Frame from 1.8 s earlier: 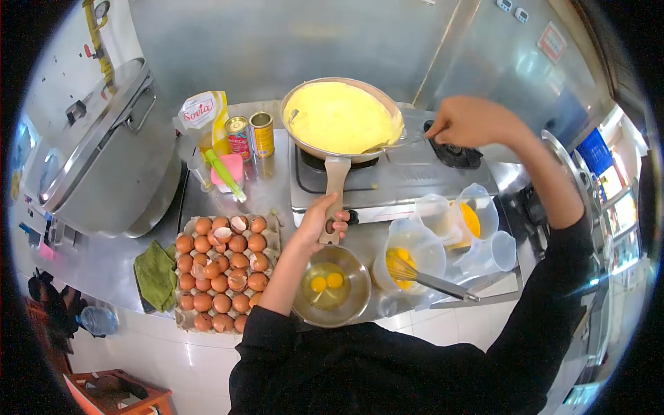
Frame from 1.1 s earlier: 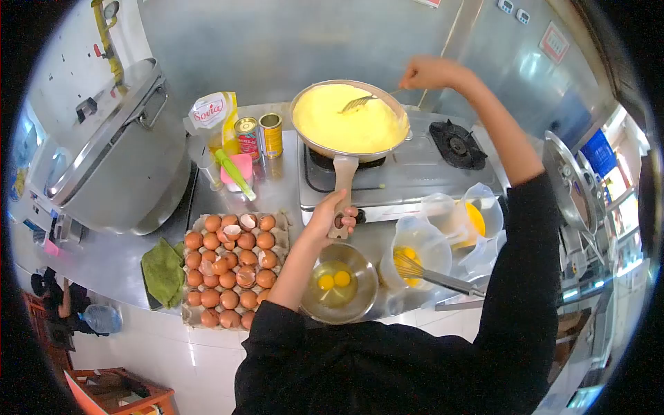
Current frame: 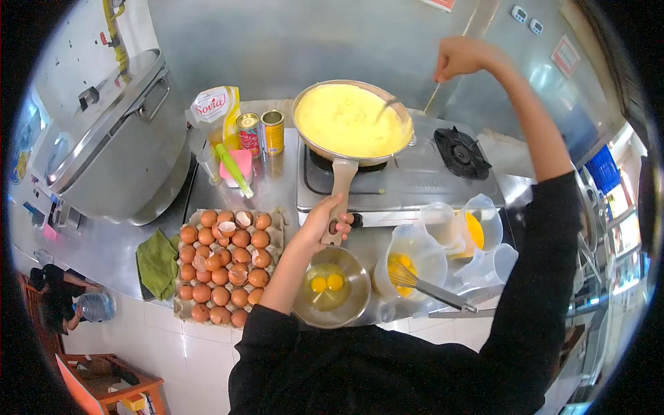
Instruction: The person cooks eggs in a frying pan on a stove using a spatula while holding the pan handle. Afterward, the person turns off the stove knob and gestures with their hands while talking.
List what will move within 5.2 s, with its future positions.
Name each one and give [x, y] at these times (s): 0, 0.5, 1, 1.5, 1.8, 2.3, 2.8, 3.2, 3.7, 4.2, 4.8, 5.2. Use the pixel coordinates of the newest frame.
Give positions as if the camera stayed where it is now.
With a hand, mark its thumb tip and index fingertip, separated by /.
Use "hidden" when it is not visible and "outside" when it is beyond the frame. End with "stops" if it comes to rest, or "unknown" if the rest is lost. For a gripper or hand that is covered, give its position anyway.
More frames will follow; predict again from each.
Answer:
slotted metal spatula: [399, 98] [414, 128] [364, 108] [401, 101] [374, 134] [389, 103] [348, 125] [377, 110] [361, 119] [407, 140] [369, 107] [402, 131]
frying pan with beige handle: [352, 123] [360, 113] [363, 113] [364, 116] [357, 120] [352, 125] stops
right hand: [444, 78]/[442, 74] [465, 123]/[458, 118] [398, 107]/[394, 103] [444, 101]/[436, 97] [413, 135]/[408, 131] [430, 96]/[426, 95] [372, 125]/[378, 123] [418, 100]/[419, 98] [383, 115]/[387, 115] [445, 130]/[443, 129] [394, 102]/[388, 96] [415, 110]/[414, 104]

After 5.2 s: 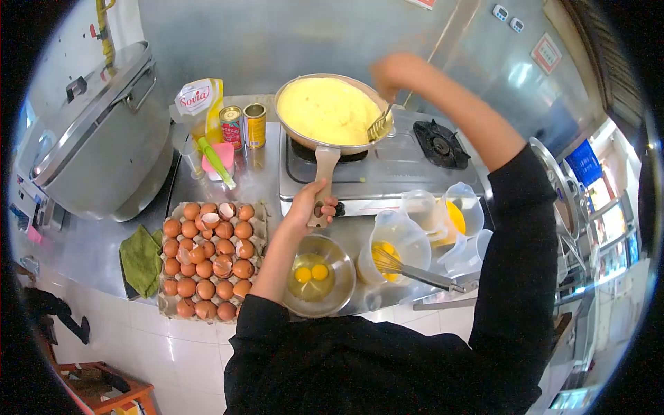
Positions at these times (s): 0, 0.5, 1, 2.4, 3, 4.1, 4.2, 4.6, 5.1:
slotted metal spatula: [384, 116] [351, 89] [361, 104] [375, 132] [382, 85] [373, 134] [346, 130] [342, 91] [359, 126]
right hand: [396, 96]/[395, 91] [380, 82]/[381, 81] [388, 124]/[387, 122] [425, 138]/[410, 129] [408, 73]/[413, 75] [418, 126]/[415, 123] [384, 132]/[384, 132] [367, 82]/[371, 83] [410, 114]/[403, 120]

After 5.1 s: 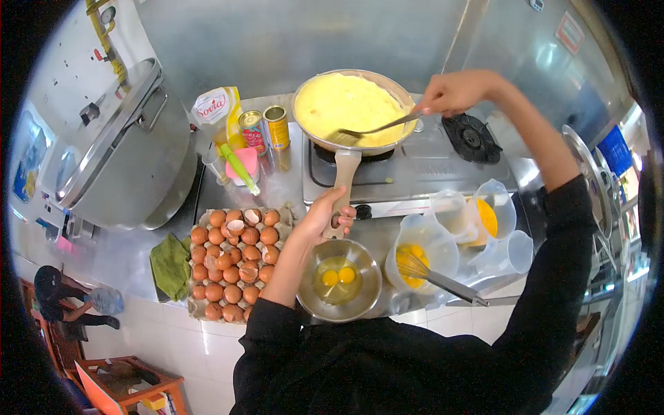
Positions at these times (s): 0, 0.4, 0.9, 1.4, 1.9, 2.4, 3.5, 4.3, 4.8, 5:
slotted metal spatula: [376, 130] [324, 102] [370, 111] [334, 93] [351, 120] [328, 114] [327, 129] [382, 129] [354, 97] [374, 96]
frying pan with beige handle: [354, 112] [356, 116] [354, 114] [351, 116] [348, 116] [345, 114] [352, 112] [341, 118] stops
right hand: [429, 114]/[423, 120] [352, 109]/[353, 110] [422, 94]/[418, 99] [356, 96]/[360, 95] [407, 110]/[399, 109] [366, 116]/[366, 120] [370, 150]/[368, 147] [447, 124]/[434, 118] [378, 92]/[383, 93] [430, 76]/[426, 71]

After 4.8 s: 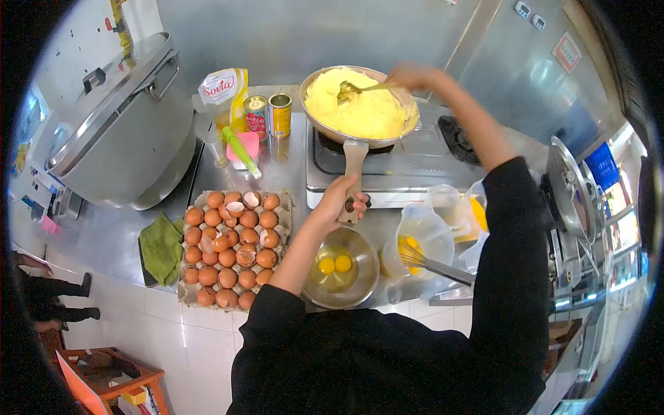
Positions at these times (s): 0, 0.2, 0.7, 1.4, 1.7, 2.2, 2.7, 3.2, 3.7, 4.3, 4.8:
slotted metal spatula: [366, 89] [393, 88] [362, 104] [379, 122] [359, 92] [370, 119] [407, 100] [375, 91] [423, 106] [389, 84] [417, 97]
right hand: [390, 87]/[394, 88] [445, 76]/[441, 71] [391, 106]/[385, 103] [417, 122]/[417, 121] [385, 86]/[388, 84] [409, 126]/[403, 124] [455, 92]/[451, 89] [406, 97]/[398, 91] [456, 87]/[453, 87] [438, 80]/[430, 77] [448, 85]/[453, 85]

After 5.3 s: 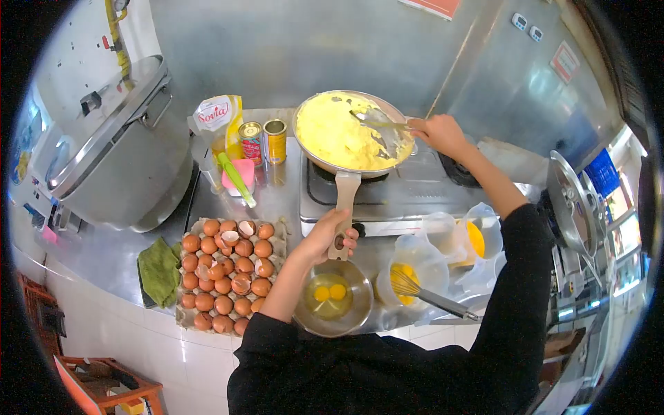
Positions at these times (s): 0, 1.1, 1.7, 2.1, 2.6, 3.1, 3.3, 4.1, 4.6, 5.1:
slotted metal spatula: [386, 124] [376, 106] [373, 134] [437, 148] [357, 125] [388, 167] [362, 131] [335, 149] [396, 140] [332, 141]
right hand: [417, 135]/[415, 127] [420, 112]/[411, 105] [441, 132]/[419, 127] [483, 164]/[478, 156] [381, 126]/[386, 127] [430, 174]/[428, 171] [379, 142]/[381, 140] [334, 134]/[337, 131] [431, 122]/[432, 120] [336, 120]/[336, 119]

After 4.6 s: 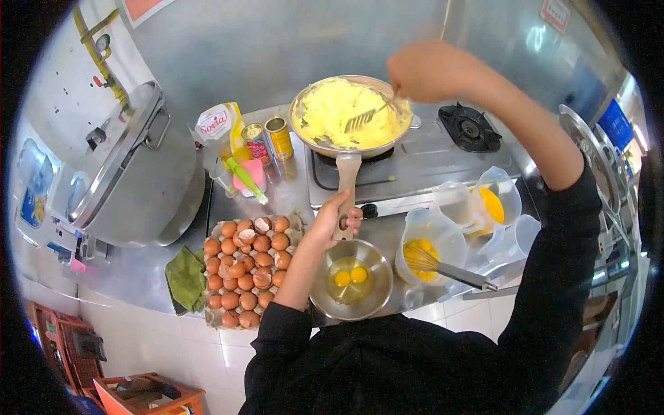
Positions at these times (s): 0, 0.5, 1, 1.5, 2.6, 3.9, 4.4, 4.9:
slotted metal spatula: [373, 112] [322, 126] [354, 127] [347, 96] [387, 118] [350, 95] [396, 113] [377, 106]
frying pan with beige handle: [351, 116] [348, 118] [350, 116] [354, 115] [345, 116] [337, 119] [336, 119] [343, 119]
right hand: [405, 86]/[407, 85] [321, 106]/[322, 105] [390, 104]/[390, 107] [378, 92]/[375, 95] [444, 108]/[435, 101] [372, 69]/[371, 69] [432, 74]/[435, 76] [426, 108]/[423, 100]

